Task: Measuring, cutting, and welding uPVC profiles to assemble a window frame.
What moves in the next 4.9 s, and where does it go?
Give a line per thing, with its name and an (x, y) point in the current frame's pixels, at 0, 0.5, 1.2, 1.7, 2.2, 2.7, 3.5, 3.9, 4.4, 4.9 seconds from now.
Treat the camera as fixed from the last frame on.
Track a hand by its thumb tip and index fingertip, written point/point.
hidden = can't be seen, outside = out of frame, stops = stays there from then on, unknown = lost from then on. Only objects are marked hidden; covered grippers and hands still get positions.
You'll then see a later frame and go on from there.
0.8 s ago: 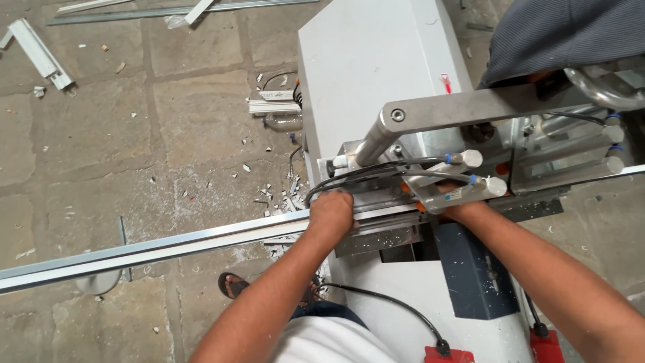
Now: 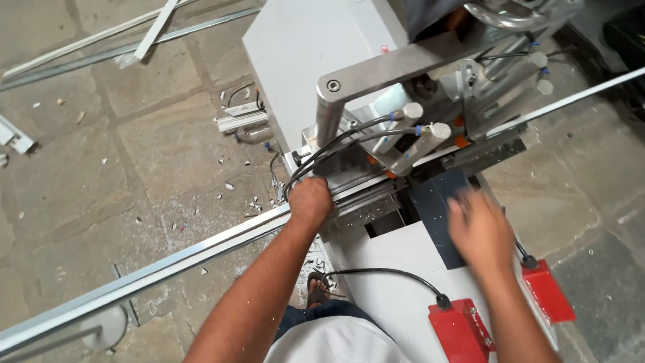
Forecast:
long white uPVC strip: (428, 158) (430, 158) (431, 166) (263, 224) (356, 194) (424, 165) (430, 162) (433, 161) (435, 160) (431, 157)
left hand: (329, 202)/(322, 191) (324, 196)/(318, 187) (314, 223)/(303, 206) (147, 289)/(140, 281) (142, 293)/(139, 282) (149, 290)/(143, 281) (150, 291)/(143, 282) (151, 291)/(144, 282) (152, 290)/(144, 283) (156, 287)/(144, 277)
right hand: (453, 212)/(463, 215) outside (553, 333)/(581, 343) unknown

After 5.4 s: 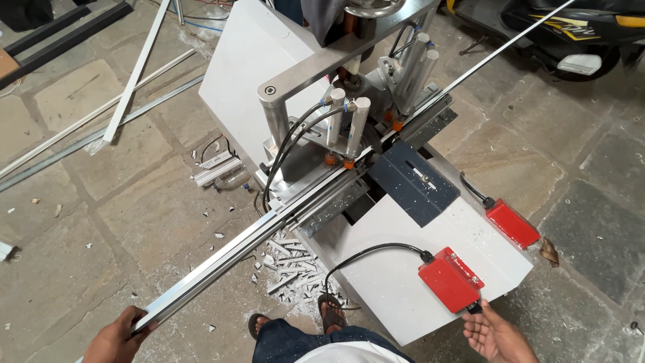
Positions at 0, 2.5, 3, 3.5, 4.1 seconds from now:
long white uPVC strip: (413, 114) (503, 50) (503, 50) (503, 50) (455, 90)
left hand: (155, 327)/(144, 320) outside (531, 344)/(516, 317) (420, 179)/(409, 174) (392, 144)/(374, 152)

